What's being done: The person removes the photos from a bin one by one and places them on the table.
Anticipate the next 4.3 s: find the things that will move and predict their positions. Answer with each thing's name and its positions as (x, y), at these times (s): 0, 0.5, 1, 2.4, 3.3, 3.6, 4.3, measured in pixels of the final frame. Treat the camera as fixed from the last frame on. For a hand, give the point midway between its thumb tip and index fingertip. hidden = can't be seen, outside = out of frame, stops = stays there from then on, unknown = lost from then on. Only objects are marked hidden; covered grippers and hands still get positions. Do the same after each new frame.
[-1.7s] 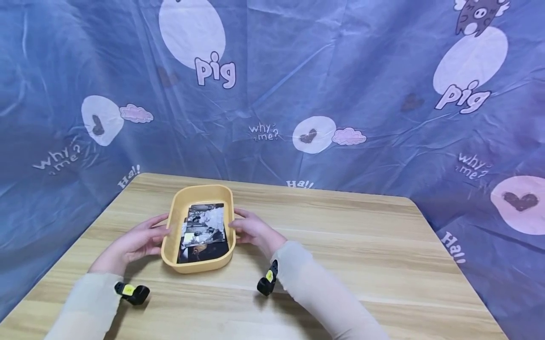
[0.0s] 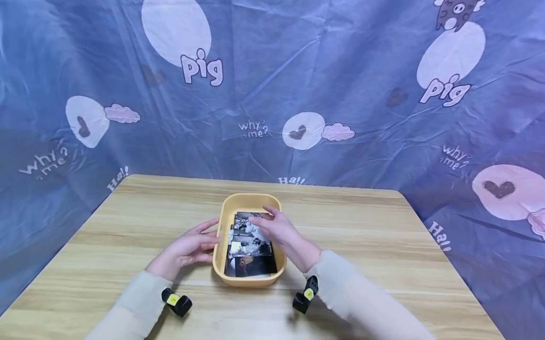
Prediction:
black-and-white photo: (250, 237) (249, 236) (242, 235) hidden (258, 203) (285, 189) (299, 196)
right hand: (263, 214) (263, 224) (261, 229) unknown

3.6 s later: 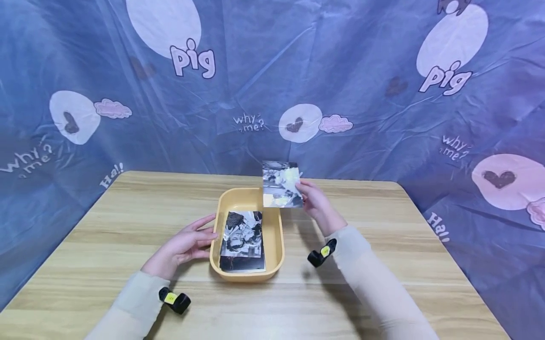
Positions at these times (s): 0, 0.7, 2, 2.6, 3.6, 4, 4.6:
black-and-white photo: (282, 184) (297, 191) (293, 199) stops
right hand: (301, 184) (315, 190) (306, 186) (260, 218) (258, 229) (258, 225) (253, 222)

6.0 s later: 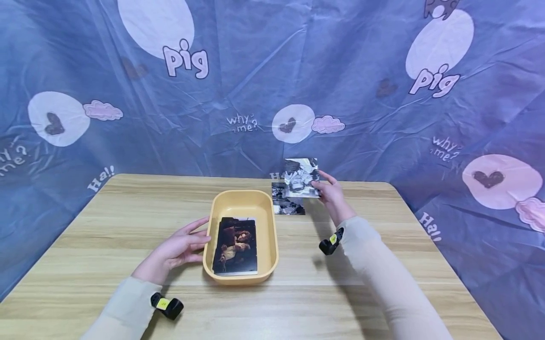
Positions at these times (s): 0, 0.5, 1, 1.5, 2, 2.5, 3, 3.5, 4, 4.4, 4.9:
black-and-white photo: (301, 178) (317, 191) (318, 196) (317, 201) stops
right hand: (321, 178) (335, 192) (337, 196) (337, 198) (330, 184) (291, 187) (249, 219) (250, 238) (248, 239) (252, 237) (252, 229)

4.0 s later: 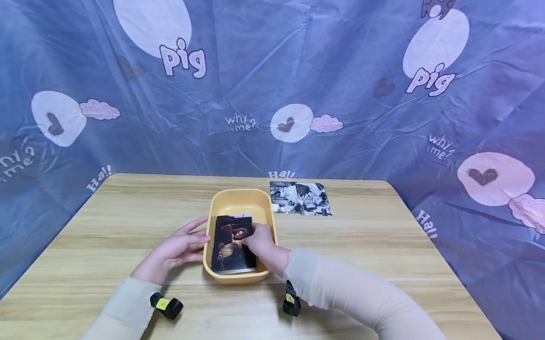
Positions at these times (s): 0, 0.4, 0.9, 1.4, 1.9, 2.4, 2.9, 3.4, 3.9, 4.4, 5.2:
dark photo with amber figure: (234, 244) (234, 243) (233, 240) (238, 229) (238, 219) (270, 191) (315, 179) (337, 190) (337, 197) (336, 199) (332, 201)
right hand: (248, 238) (251, 236) (251, 228) (255, 223) (260, 213) (289, 189) (334, 178) (353, 188) (354, 195) (359, 194) (317, 176)

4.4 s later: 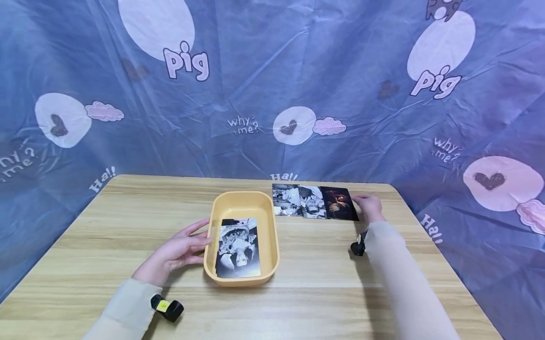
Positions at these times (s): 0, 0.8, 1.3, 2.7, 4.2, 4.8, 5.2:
black-and-white portrait photo: (238, 248) (238, 248) (238, 248) (233, 246) (309, 185) (357, 192) (358, 200)
right hand: (362, 197) (320, 180) (270, 203) (251, 238) (331, 181) (376, 190) (377, 198)

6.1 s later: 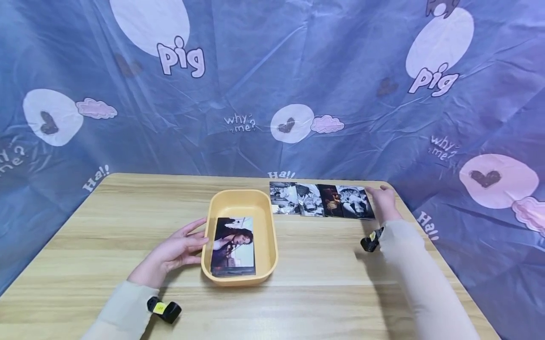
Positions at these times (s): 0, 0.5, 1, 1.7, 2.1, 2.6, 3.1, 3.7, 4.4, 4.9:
color photo of a woman: (233, 243) (233, 243) (233, 243) (233, 243) (232, 243) (231, 239) (233, 232) (236, 216) (285, 201) (305, 221)
right hand: (382, 188) (346, 179) (279, 198) (250, 231) (254, 235) (248, 228) (251, 226) (257, 217) (305, 205) (324, 224)

